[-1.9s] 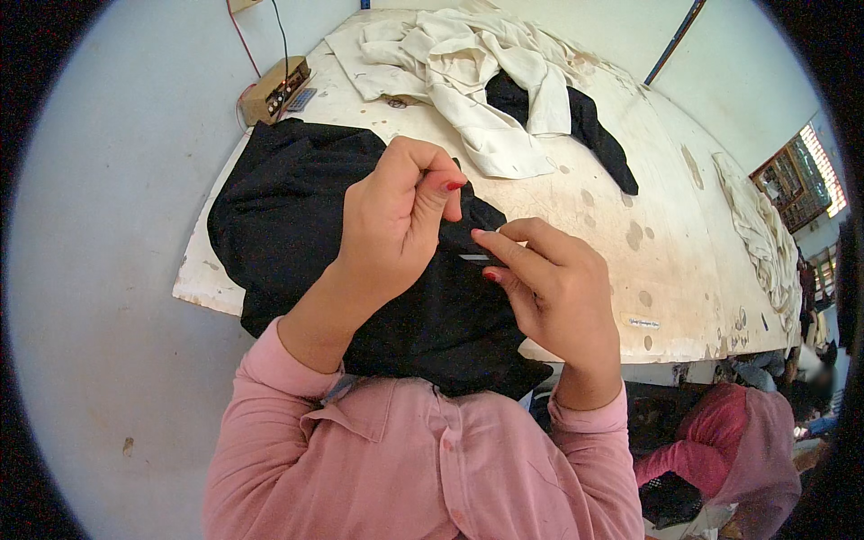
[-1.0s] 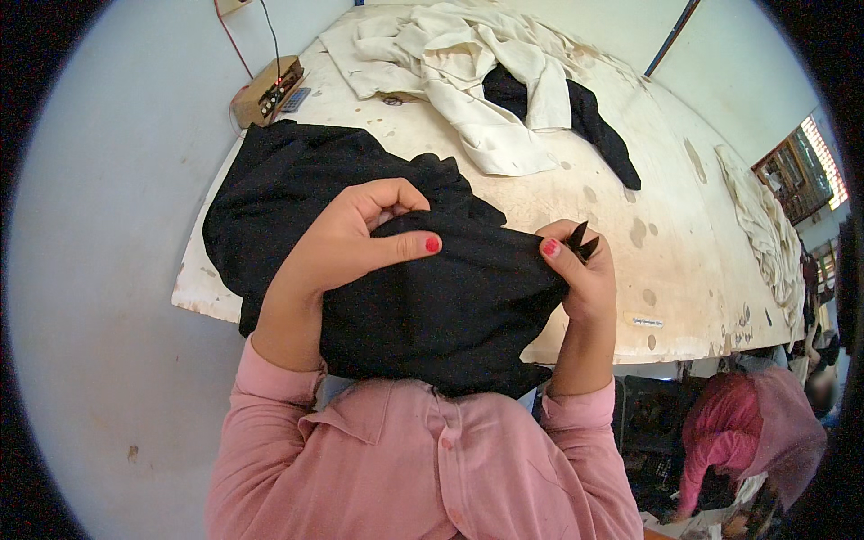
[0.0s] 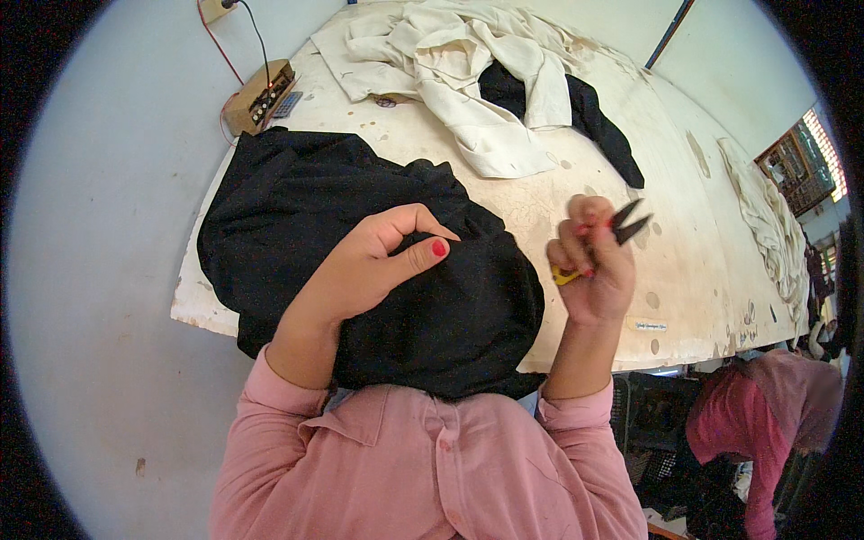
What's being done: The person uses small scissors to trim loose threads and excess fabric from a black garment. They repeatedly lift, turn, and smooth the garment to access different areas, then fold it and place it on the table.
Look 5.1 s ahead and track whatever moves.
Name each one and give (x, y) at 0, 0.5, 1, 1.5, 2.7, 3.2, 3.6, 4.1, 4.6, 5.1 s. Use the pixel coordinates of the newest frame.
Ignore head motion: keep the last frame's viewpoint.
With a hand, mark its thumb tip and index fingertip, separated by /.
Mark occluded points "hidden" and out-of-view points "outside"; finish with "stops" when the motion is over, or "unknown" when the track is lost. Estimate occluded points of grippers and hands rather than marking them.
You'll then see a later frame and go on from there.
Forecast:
black garment with white flower motif: (378, 263) (376, 266) (377, 271) (374, 264) (346, 265) (347, 261) (343, 256) stops
small thread scissors with yellow handle: (605, 239) (544, 244) (559, 265) (530, 281) (507, 320) (508, 325) (518, 338) (488, 280) (481, 284) (499, 279)
left hand: (451, 248)/(448, 248) (451, 254)/(446, 260) (460, 264)/(435, 250) (441, 274)/(434, 238) (427, 250)/(438, 280) (426, 266)/(451, 280) (425, 250)/(445, 264) (434, 271)/(448, 268) stops
right hand: (608, 221)/(588, 217) (504, 233)/(500, 235) (505, 266)/(527, 223) (484, 290)/(489, 285) (460, 326)/(462, 320) (466, 316)/(470, 273) (469, 355)/(462, 335) (486, 299)/(486, 250) (486, 297)/(480, 261) (490, 288)/(496, 248)

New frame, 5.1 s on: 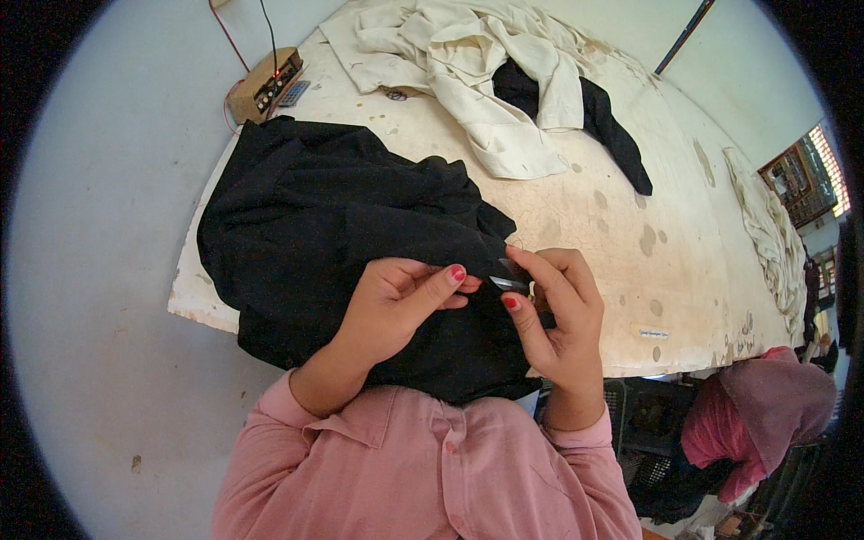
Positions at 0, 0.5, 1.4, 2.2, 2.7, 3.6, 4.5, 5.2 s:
black garment with white flower motif: (358, 252) (357, 255) (370, 259) (371, 257) (373, 255) (369, 260) (372, 260) (404, 276)
small thread scissors with yellow handle: (516, 285) (533, 390) (560, 298) (606, 268) (595, 277) (518, 284) (563, 279) (612, 300)
left hand: (453, 272)/(468, 270) (444, 266)/(459, 269) (482, 292)/(474, 279) (482, 290)/(484, 277) (481, 278)/(488, 271) (490, 279)/(499, 273) (484, 275)/(484, 265) (368, 170)/(374, 170)
right hand: (505, 294)/(514, 253) (500, 397)/(487, 376) (513, 291)/(510, 281) (591, 258)/(570, 261) (559, 271)/(579, 221) (527, 297)/(525, 262) (515, 275)/(513, 275) (567, 299)/(574, 293)

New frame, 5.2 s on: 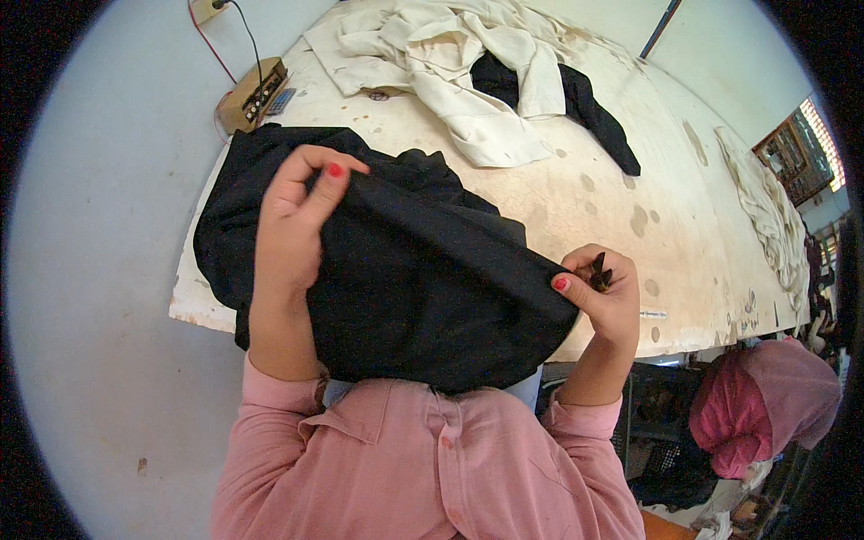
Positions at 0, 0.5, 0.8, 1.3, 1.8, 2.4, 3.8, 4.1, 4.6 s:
black garment with white flower motif: (385, 263) (375, 263) (371, 262) (353, 254) (346, 252) (348, 256) (391, 246) (399, 243) (385, 240)
small thread scissors with yellow handle: (598, 277) (590, 241) (502, 281) (541, 233) (500, 258) (497, 262) (634, 231) (621, 214) (544, 232)
left hand: (343, 164)/(350, 164) (367, 180)/(374, 179) (402, 207)/(411, 188) (400, 216)/(415, 199) (447, 261)/(450, 229) (460, 271)/(459, 238) (200, 164)/(200, 153) (247, 160)/(224, 129) (343, 100)/(342, 103)
right hand: (552, 278)/(559, 273) (567, 242)/(573, 219) (467, 254)/(468, 227) (501, 227)/(497, 223) (490, 271)/(499, 226) (494, 272)/(495, 236) (607, 224)/(606, 219) (589, 213)/(586, 208) (542, 240)/(562, 190)

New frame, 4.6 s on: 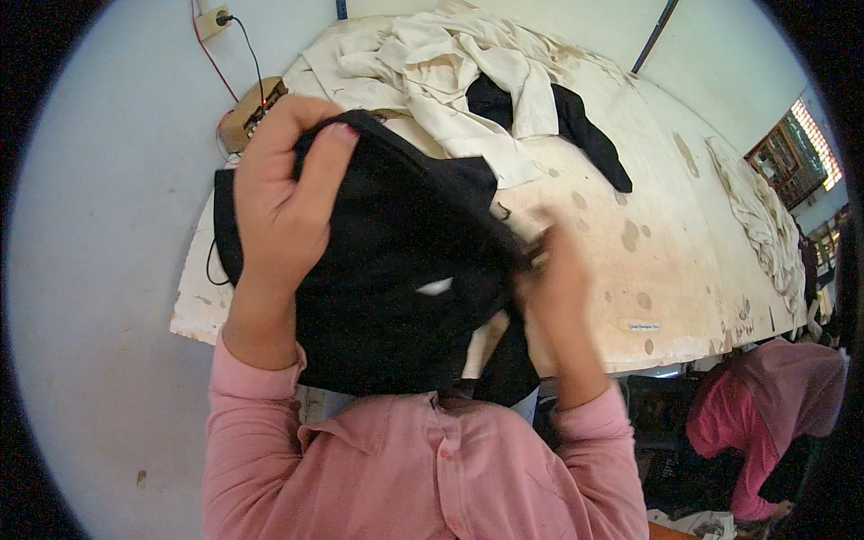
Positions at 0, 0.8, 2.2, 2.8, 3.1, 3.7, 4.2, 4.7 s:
black garment with white flower motif: (385, 263) (446, 274) (427, 278) (459, 282) (462, 283) (463, 284) (469, 284) (441, 283)
small thread scissors with yellow handle: (536, 251) (660, 256) (574, 244) (605, 247) (559, 275) (618, 261) (664, 250) (570, 196)
left hand: (345, 131)/(343, 133) (290, 226)/(282, 229) (204, 190)/(190, 185) (459, 265)/(468, 254) (446, 259)/(445, 244) (439, 272)/(454, 238) (490, 302)/(503, 248) (432, 220)/(450, 228)
right hand: (534, 259)/(552, 210) (631, 249)/(628, 252) (540, 258)/(538, 255) (573, 235)/(571, 221) (528, 280)/(530, 257) (599, 259)/(591, 259) (675, 228)/(659, 233) (544, 191)/(549, 163)

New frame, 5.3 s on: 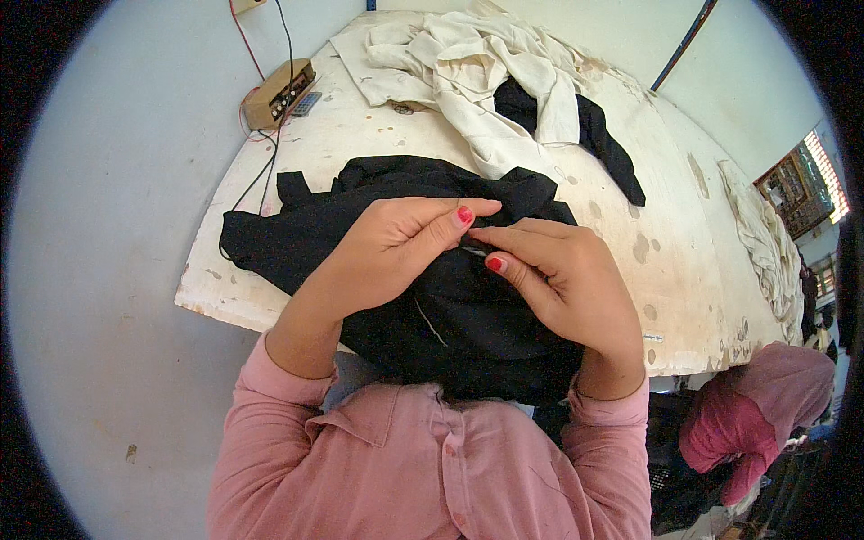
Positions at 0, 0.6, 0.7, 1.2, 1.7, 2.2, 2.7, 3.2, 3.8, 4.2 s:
black garment with white flower motif: (439, 277) (437, 280) (436, 280) (436, 292) (440, 273) (462, 227) (453, 268) (480, 267) (467, 265) (468, 257)
small thread scissors with yellow handle: (483, 251) (482, 253) (482, 253) (524, 258) (562, 259) (692, 204) (617, 278) (696, 282) (628, 271) hidden
left hand: (470, 215)/(489, 209) (469, 219)/(492, 210) (471, 220)/(490, 213) (457, 250)/(482, 210) (368, 171)/(369, 160) (257, 102)/(276, 65) (407, 269)/(410, 217) (472, 313)/(480, 242) (474, 358)/(503, 341) (434, 355)/(460, 343)
right hand: (500, 260)/(486, 234) (498, 264)/(485, 242) (499, 265)/(486, 242) (480, 286)/(480, 260) (548, 264)/(558, 237) (673, 199)/(683, 183) (587, 273)/(603, 258) (663, 263)/(672, 257) (608, 258)/(614, 248) (531, 323)/(553, 286)

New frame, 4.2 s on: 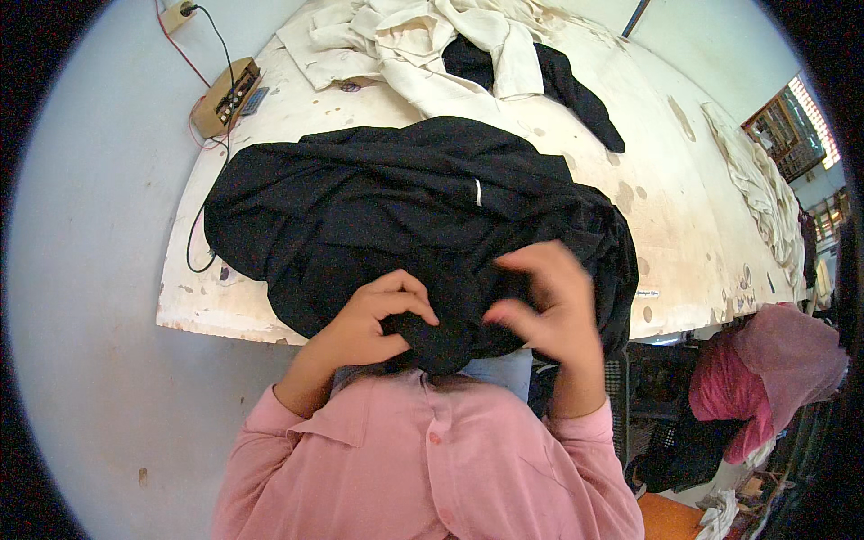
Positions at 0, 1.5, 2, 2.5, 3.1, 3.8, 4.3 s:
black garment with white flower motif: (425, 229) (405, 236) (395, 237) (412, 161) (405, 214) (394, 220) (401, 229)
small thread scissors with yellow handle: hidden (478, 278) (426, 208) (692, 94) (606, 135) (516, 184) (452, 192)
left hand: (404, 338)/(428, 322) (302, 254)/(294, 248) (375, 224)/(330, 188) (184, 110)/(187, 103) (346, 220)/(313, 226) (274, 186)/(275, 185) (338, 219)/(324, 186)
right hand: (502, 293)/(521, 249) (461, 255)/(456, 241) (402, 208)/(408, 179) (676, 59)/(667, 57) (450, 211)/(463, 170) (478, 189)/(481, 163) (429, 213)/(400, 170)

